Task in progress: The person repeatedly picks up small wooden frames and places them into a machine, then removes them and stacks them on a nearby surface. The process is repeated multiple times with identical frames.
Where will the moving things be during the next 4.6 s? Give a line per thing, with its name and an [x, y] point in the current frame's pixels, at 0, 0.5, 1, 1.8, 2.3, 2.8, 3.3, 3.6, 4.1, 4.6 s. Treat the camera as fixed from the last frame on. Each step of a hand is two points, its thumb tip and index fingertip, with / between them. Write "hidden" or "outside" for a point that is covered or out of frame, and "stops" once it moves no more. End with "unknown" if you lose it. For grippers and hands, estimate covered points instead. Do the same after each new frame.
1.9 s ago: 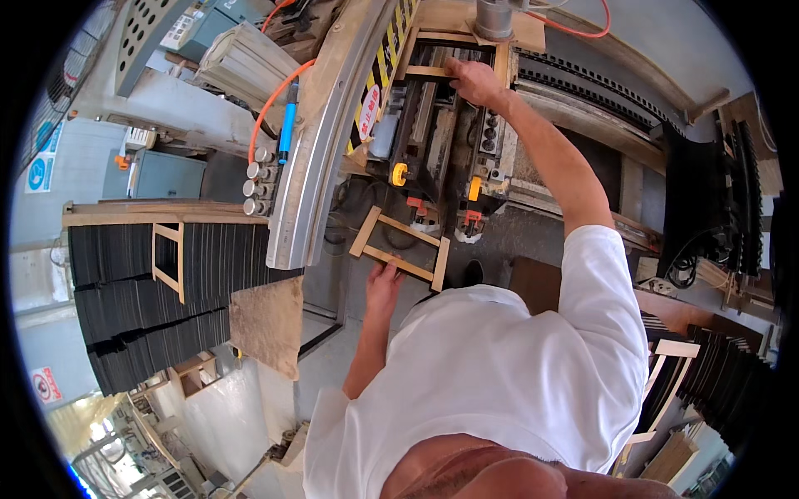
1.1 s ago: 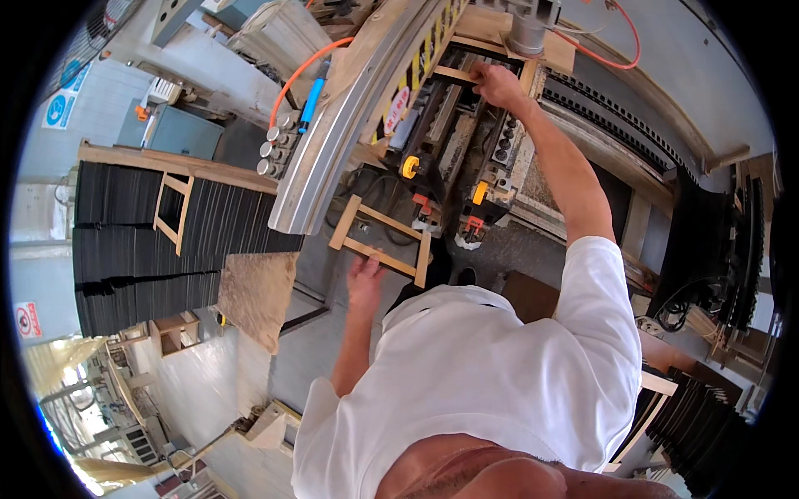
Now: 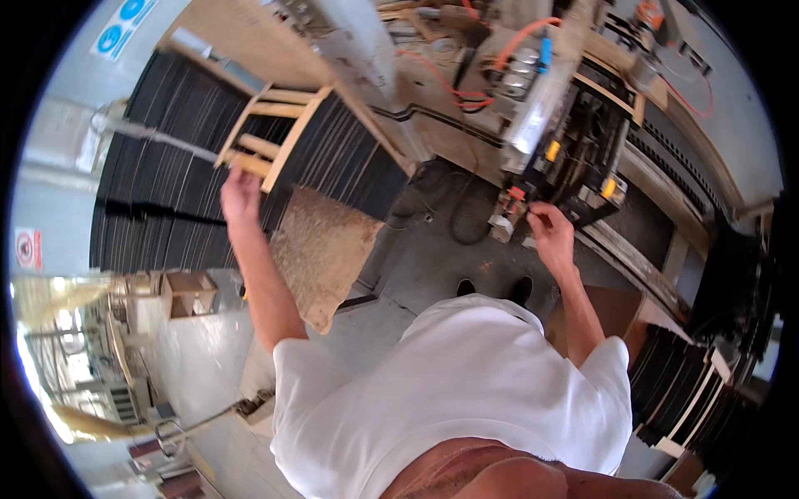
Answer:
small wooden frame: [265, 137] [277, 120] stops
small wooden frame: [609, 85] [609, 85] [609, 85] [609, 85] [606, 90] [607, 126] [594, 132] [590, 171] [560, 200] [492, 221]
small wooden frame: [693, 402] [693, 402] [693, 402] [702, 400] [713, 271] [622, 127] [602, 106] [599, 87] stops
left hand: [236, 164]/[241, 158] [243, 148]/[259, 155] [488, 226]/[491, 239] [578, 148]/[580, 155] [584, 84]/[580, 94] [584, 142]/[587, 137] [574, 144]/[576, 139] [554, 192]/[558, 182] [520, 225]/[523, 213] [461, 242]/[463, 232]
right hand: [532, 215]/[533, 210] [506, 241]/[507, 231] [671, 334]/[687, 325] [685, 420]/[693, 418] [689, 323]/[702, 314] [625, 157]/[626, 148] [610, 136]/[612, 125] [603, 111]/[602, 101] stops

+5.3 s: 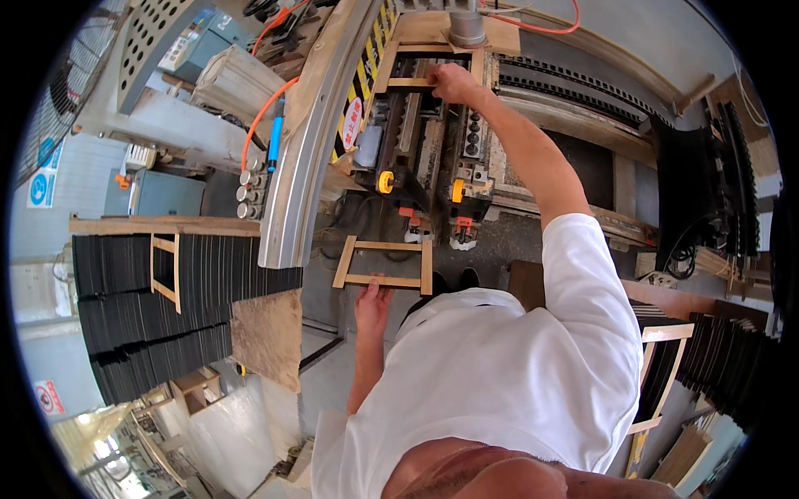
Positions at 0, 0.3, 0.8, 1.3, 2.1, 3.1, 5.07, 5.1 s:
small wooden frame: [385, 264] [382, 264] [313, 301] [162, 306] [160, 278] [161, 271] stops
small wooden frame: [429, 69] [430, 66] [435, 63] [437, 66] [437, 67] [437, 67] [426, 129] [425, 128]
small wooden frame: [659, 377] [659, 377] [659, 377] [659, 377] [659, 377] [651, 381] [437, 118] [437, 116]
left hand: [373, 282]/[374, 274] [374, 280]/[374, 273] [317, 320]/[313, 305] [159, 335]/[158, 324] [190, 267]/[174, 259] [420, 264]/[419, 249] [428, 149]/[429, 137] [428, 149]/[429, 138]
right hand: [438, 89]/[432, 82] [438, 90]/[435, 81] [441, 88]/[435, 76] [425, 80]/[430, 72] [449, 223]/[451, 216] [627, 392]/[642, 387] [452, 153]/[448, 137] [453, 153]/[448, 137]

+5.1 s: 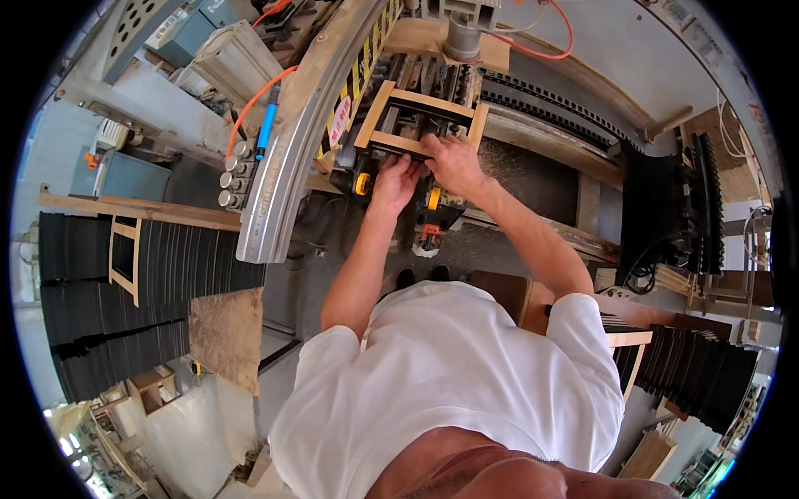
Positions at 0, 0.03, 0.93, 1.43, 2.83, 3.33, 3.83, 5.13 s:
small wooden frame: [409, 135] [408, 134] [368, 240] [341, 263] [360, 265] [276, 289] [120, 284] [121, 258]
small wooden frame: [422, 125] [422, 123] [417, 80] [421, 73] [417, 75] [417, 71] [414, 81] [424, 80]
left hand: [406, 155]/[409, 143] [407, 155]/[408, 144] [359, 276]/[355, 256] [336, 288]/[333, 275] [356, 284]/[352, 275] [277, 327]/[265, 313] [111, 327]/[111, 314] [128, 290]/[115, 283]
right hand: [431, 160]/[429, 145] [432, 161]/[429, 144] [431, 103]/[424, 94] [422, 98]/[422, 86] [414, 94]/[409, 87] [418, 95]/[412, 84] [407, 93]/[408, 76] [513, 336]/[522, 324]

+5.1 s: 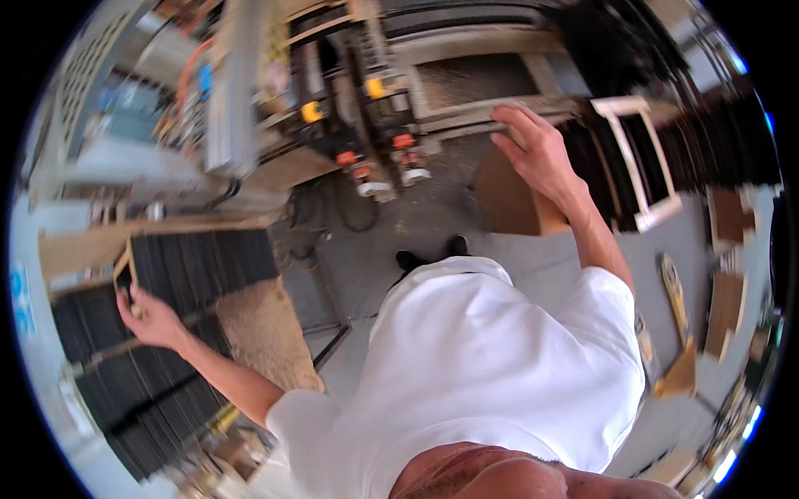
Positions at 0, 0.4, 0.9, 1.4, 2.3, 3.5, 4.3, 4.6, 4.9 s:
small wooden frame: [325, 21] [325, 21] [325, 21] [329, 32] [334, 82] [326, 194] [354, 182] [352, 176] [341, 186]
small wooden frame: [637, 162] [642, 155] [634, 101] [436, 17] [327, 31] [321, 19] stops
left hand: [134, 287]/[123, 290] [332, 165]/[330, 157] [327, 47]/[335, 54] [322, 45]/[330, 52] [342, 108]/[339, 100] [333, 219]/[330, 212] [358, 202]/[357, 197] [358, 196]/[356, 191] [351, 207]/[347, 202]
right hand: [504, 136]/[502, 116] [625, 182]/[635, 171] [631, 158]/[639, 143] [472, 71]/[468, 57] [350, 53]/[343, 46] [338, 35]/[332, 27] [333, 39]/[326, 33] stops

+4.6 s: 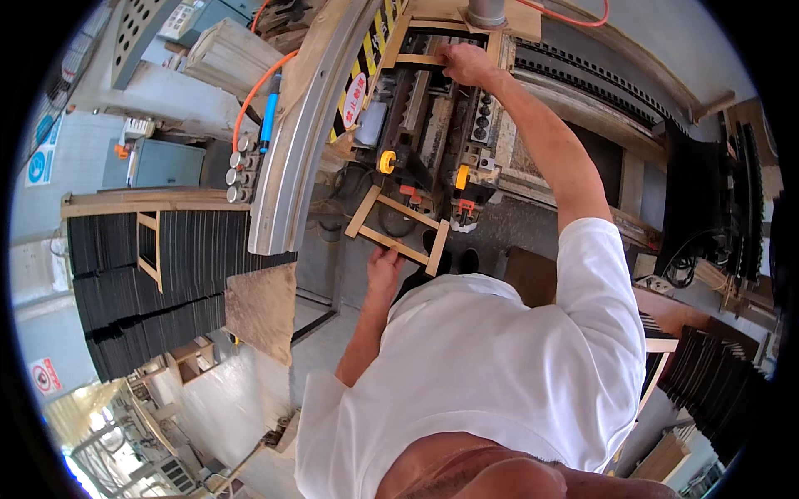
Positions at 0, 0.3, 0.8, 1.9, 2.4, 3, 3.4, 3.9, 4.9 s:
small wooden frame: [398, 230] [384, 236] [275, 282] [147, 246] stops
small wooden frame: [443, 45] [446, 45] [453, 42] [450, 49] [450, 49] [450, 49] [450, 49] [446, 50] [424, 160]
small wooden frame: [654, 378] [654, 378] [654, 378] [654, 378] [654, 378] [625, 391] [647, 383] [588, 206] [446, 62]
left hand: [395, 247]/[395, 240] [383, 257]/[383, 248] [280, 318]/[276, 303] [166, 247]/[150, 240] [154, 251]/[134, 249] [402, 219]/[404, 209] [432, 82]/[438, 86] [430, 58]/[437, 65] [416, 187]/[419, 170]
right hand: [450, 70]/[444, 60] [452, 66]/[447, 58] [461, 63]/[455, 49] [468, 231]/[469, 224] [504, 326]/[511, 319] [607, 391]/[620, 386] [622, 399]/[632, 393] [569, 264]/[574, 250] [449, 86]/[445, 74]

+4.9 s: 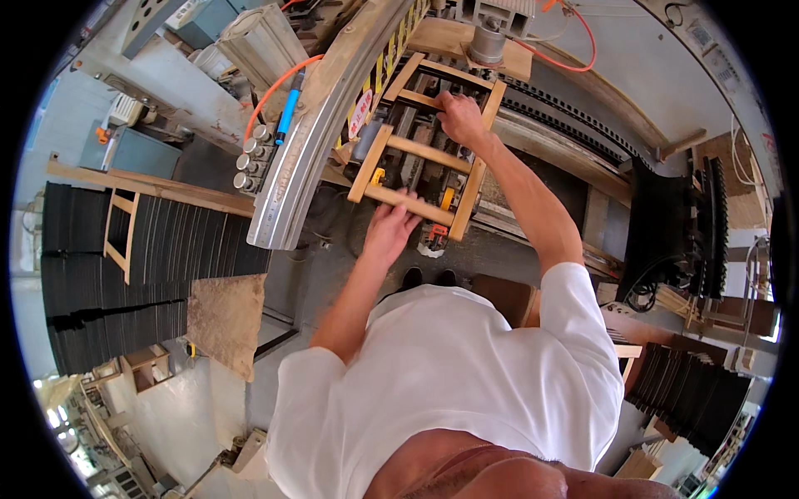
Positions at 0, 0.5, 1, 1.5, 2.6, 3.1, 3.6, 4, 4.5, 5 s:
small wooden frame: [416, 180] [393, 235] [363, 248] [362, 260] [108, 273] [124, 232] stops
small wooden frame: [443, 92] [441, 77] [439, 77] [439, 74] [439, 73] [449, 79] stops
small wooden frame: [627, 371] [627, 371] [627, 371] [627, 371] [627, 371] [627, 371] [627, 371] [605, 367] [632, 310] [597, 276]
left hand: [402, 205]/[405, 191] [374, 266]/[374, 250] [352, 278]/[350, 265] [353, 281]/[350, 272] [105, 296]/[108, 284] [109, 261]/[121, 257] [342, 292]/[346, 294] [395, 270]/[399, 271] [410, 163]/[415, 166] [428, 82]/[430, 95]
right hand: [442, 115]/[441, 103] [443, 97]/[436, 91] [444, 101]/[437, 91] [441, 95]/[435, 88] [446, 91]/[450, 82] [452, 191]/[453, 184] [565, 344]/[581, 336] [586, 396]/[594, 393] [602, 378]/[614, 372] [569, 333]/[576, 324]

